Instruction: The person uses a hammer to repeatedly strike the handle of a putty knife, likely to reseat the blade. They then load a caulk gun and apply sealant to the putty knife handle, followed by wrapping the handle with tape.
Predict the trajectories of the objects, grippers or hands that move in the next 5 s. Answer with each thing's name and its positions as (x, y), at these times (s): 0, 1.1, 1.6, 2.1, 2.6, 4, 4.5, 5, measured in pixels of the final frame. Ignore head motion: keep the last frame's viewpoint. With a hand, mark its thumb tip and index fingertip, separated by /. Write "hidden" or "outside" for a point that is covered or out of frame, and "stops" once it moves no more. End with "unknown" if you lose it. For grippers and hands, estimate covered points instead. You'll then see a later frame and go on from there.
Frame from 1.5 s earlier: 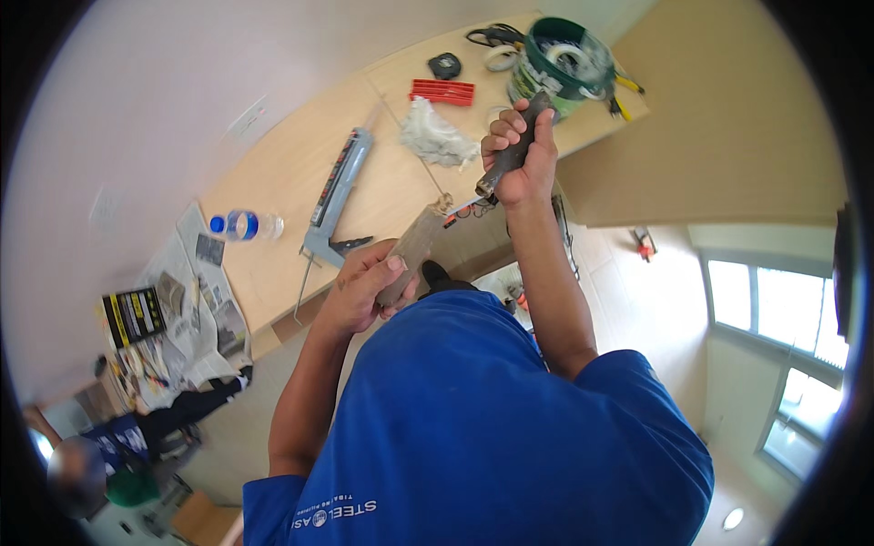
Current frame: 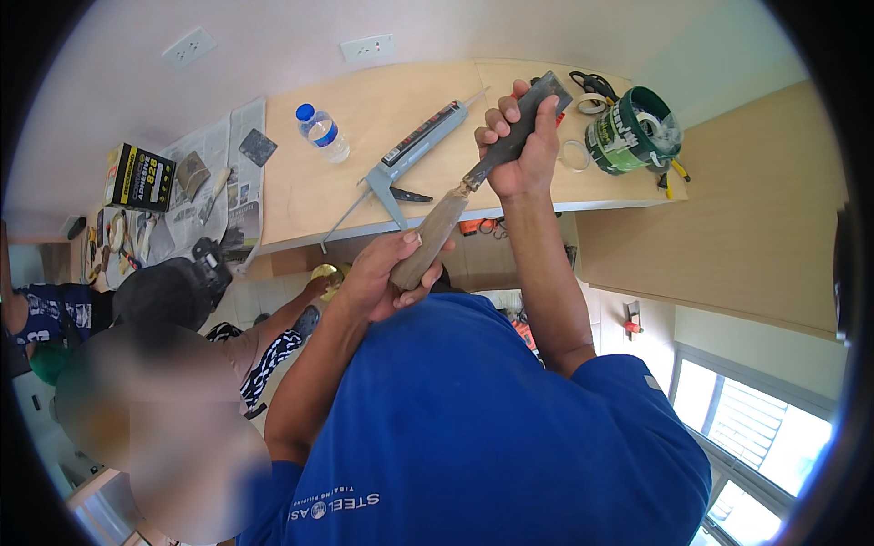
wooden-handled putty knife: (477, 177) (461, 170) (497, 138) (483, 187) (464, 172) (486, 145) (514, 163) (521, 156)
left hand: (412, 230)/(449, 246) (427, 254)/(412, 214) (396, 234)/(478, 245) (403, 271)/(482, 292) (430, 267)/(437, 239) (447, 237)/(475, 232) (428, 187)/(466, 184) (429, 184)/(440, 191)
right hand: (559, 100)/(518, 87) (561, 85)/(495, 69) (657, 1)/outside outside outside (504, 28)/(501, 12) (574, 70)/(564, 72) (578, 74)/(567, 73)

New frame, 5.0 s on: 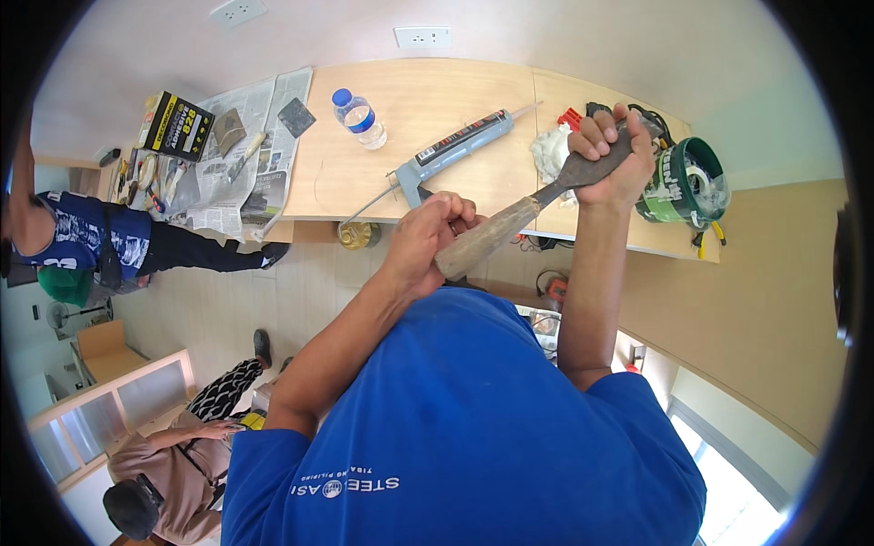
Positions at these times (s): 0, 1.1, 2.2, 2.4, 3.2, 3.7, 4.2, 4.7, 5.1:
wooden-handled putty knife: (552, 191) (547, 237) (431, 442) (431, 482) (402, 487) (360, 481) (301, 483) (284, 478) (282, 438)
left hand: (450, 198)/(460, 209) (450, 261)/(467, 244) (406, 380)/(420, 376) (414, 426)/(430, 421) (410, 442)/(408, 433) (364, 446)/(374, 435) (308, 462)/(320, 456) (302, 467)/(308, 460) (284, 495)/(287, 468)
right hand: (634, 115)/(622, 111) (664, 216)/(663, 187) (455, 502)/(482, 491) (443, 538)/(464, 529) (400, 538)/(415, 533) (347, 519)/(358, 518) (277, 505)/(289, 500) (260, 473)/(267, 492) (271, 432)/(271, 440)

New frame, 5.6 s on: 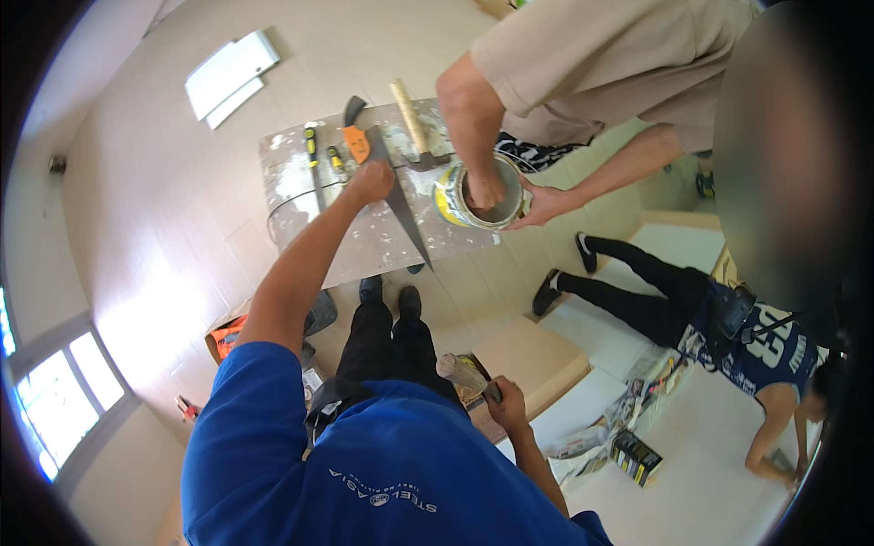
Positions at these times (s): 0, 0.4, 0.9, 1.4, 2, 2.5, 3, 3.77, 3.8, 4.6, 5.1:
wooden-handled putty knife: (481, 386) (467, 429) (468, 410) (475, 359) (439, 368) (387, 408) (403, 371) (300, 258) (299, 254) (292, 256) (286, 246)
claw hammer with wooden handle: (414, 128) (412, 126) (402, 109) (329, 317) outside outside (230, 532) (321, 498) (322, 495) (192, 377) (234, 440)
left hand: (390, 171)/(386, 171) (419, 141)/(431, 128) (423, 115)/(430, 107) (340, 325)/(333, 319) (359, 528)/(336, 524) outside (240, 520)/(228, 510) (338, 491)/(330, 487) (341, 490)/(332, 486) (222, 369)/(191, 360) (256, 429)/(238, 421)
right hand: (485, 393)/(490, 388) (462, 440)/(467, 444) (465, 418)/(474, 420) (473, 368)/(481, 368) (437, 375)/(442, 373) (386, 411)/(392, 409) (385, 388)/(384, 373) (289, 272)/(290, 262) (288, 271)/(289, 261) (286, 272)/(290, 266) (274, 269)/(275, 258)

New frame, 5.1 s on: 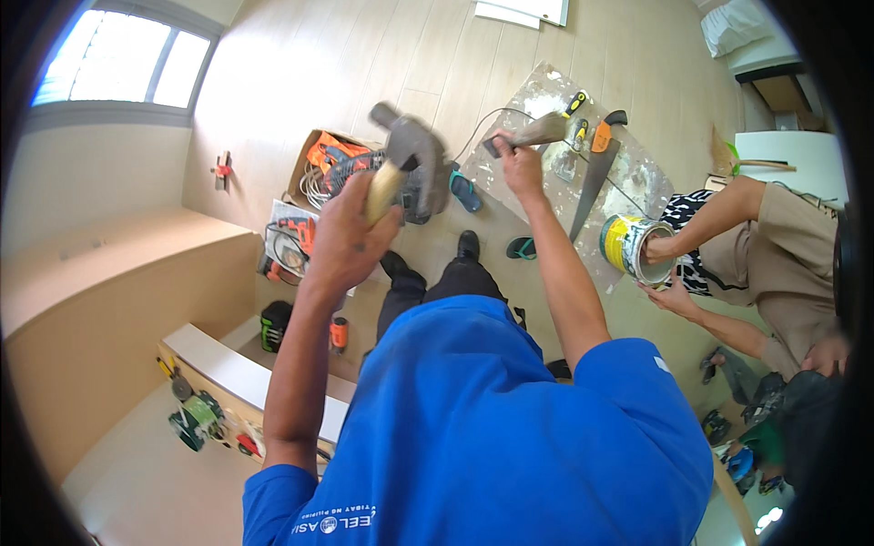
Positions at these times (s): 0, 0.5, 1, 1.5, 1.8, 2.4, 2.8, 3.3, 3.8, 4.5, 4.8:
wooden-handled putty knife: (519, 138) (577, 129) (572, 115) (454, 151) (398, 174) (365, 196) (368, 192) (373, 200) (402, 186) (395, 243) (386, 237)
claw hammer with wooden handle: (381, 194) (354, 282) (338, 275) (315, 274) (326, 258) (351, 253) (358, 255) (371, 259) (365, 271) (341, 268) (349, 272)
left hand: (400, 212)/(382, 189) (372, 293)/(364, 282) (353, 292)/(344, 282) (334, 287)/(323, 230) (338, 243)/(328, 190) (357, 225)/(334, 188) (360, 220)/(339, 193) (376, 226)/(355, 198) (372, 237)/(359, 206) (331, 212)/(353, 222) (329, 227)/(349, 231)
right hand: (495, 140)/(498, 135) (540, 138)/(534, 140) (544, 101)/(536, 99) (442, 188)/(440, 187) (384, 222)/(389, 217) (358, 240)/(363, 235) (362, 232)/(368, 230) (369, 238)/(374, 236) (391, 219)/(397, 221) (411, 265)/(422, 259) (412, 260)/(420, 239)

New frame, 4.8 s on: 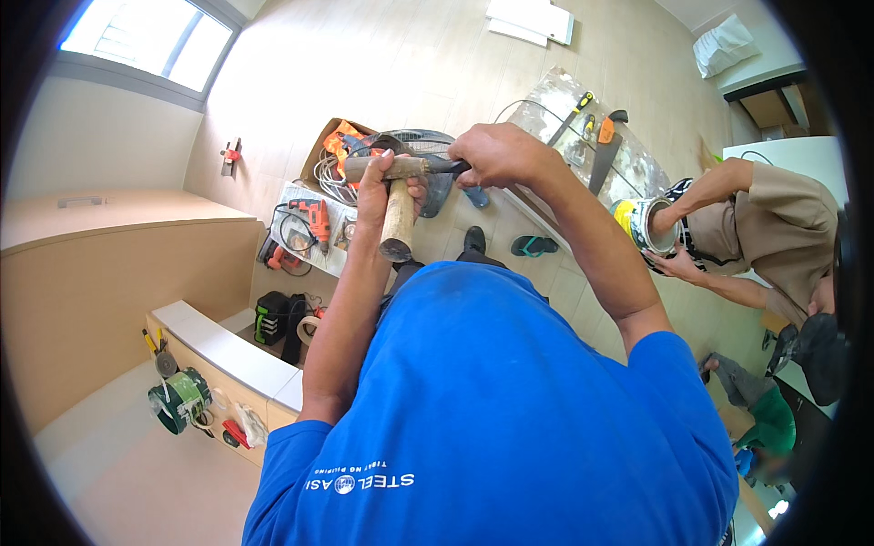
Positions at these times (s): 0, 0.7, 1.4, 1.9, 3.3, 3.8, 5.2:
wooden-handled putty knife: (442, 165) (444, 137) (522, 30) (487, 30) (484, 66) (496, 80) (351, 152)
claw hammer with wooden handle: (399, 201) (396, 194) (353, 184) (303, 120) (189, 158) (288, 146) (280, 215)
left hand: (387, 153)/(405, 159) (364, 141)/(399, 141) (369, 169)/(332, 127) (303, 119)/(275, 82) (220, 149)/(178, 118) (307, 158)/(290, 121) (298, 229)/(292, 218)
right hand: (467, 186)/(473, 170) (558, 135)/(517, 59) (621, 34)/(605, 27) (553, 32)/(548, 31) (530, 67)/(526, 68) (533, 74)/(529, 79) (573, 115)/(484, 78)

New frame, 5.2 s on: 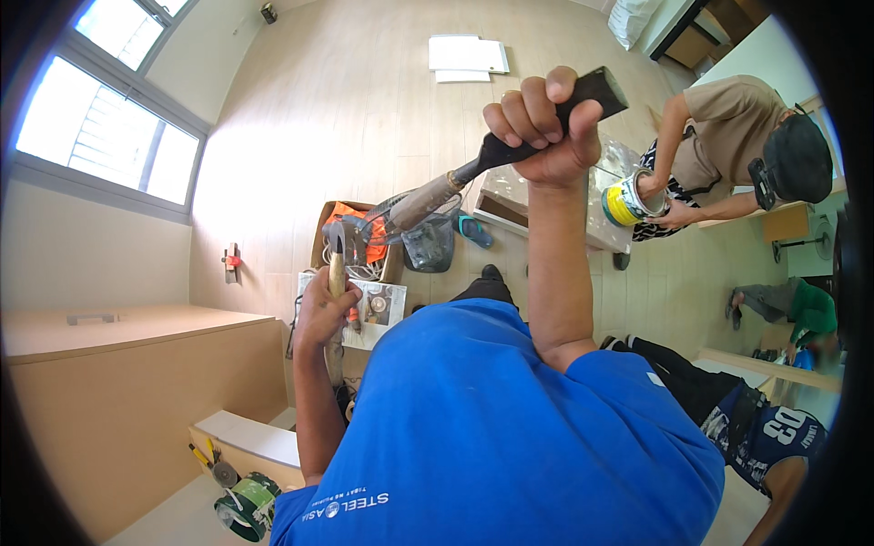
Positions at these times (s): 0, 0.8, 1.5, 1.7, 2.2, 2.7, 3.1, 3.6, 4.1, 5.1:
wooden-handled putty knife: (468, 172) (538, 193) (564, 209) (572, 220) (599, 256) (564, 167) (509, 118) (501, 106) (492, 113) (443, 122)
claw hammer with wooden handle: (336, 284) (356, 296) (361, 298) (362, 299) (361, 306) (369, 293) (374, 187) (72, 248) (259, 189) (84, 375)
left hand: (359, 293)/(348, 285) (376, 305)/(364, 297) (377, 307)/(367, 301) (378, 309)/(369, 302) (378, 315)/(370, 307) (380, 308)/(373, 296) (401, 185)/(385, 168) (82, 214)/(59, 193) (281, 172)/(263, 157) (55, 362)/(39, 366)
right hand: (608, 112)/(558, 102) (712, 188)/(698, 176) (717, 223)/(719, 213) (724, 220)/(729, 221) (746, 255)/(744, 265) (649, 119)/(635, 122) (556, 120)/(544, 108) (550, 102)/(536, 93) (530, 108)/(522, 100) (480, 105)/(460, 95)

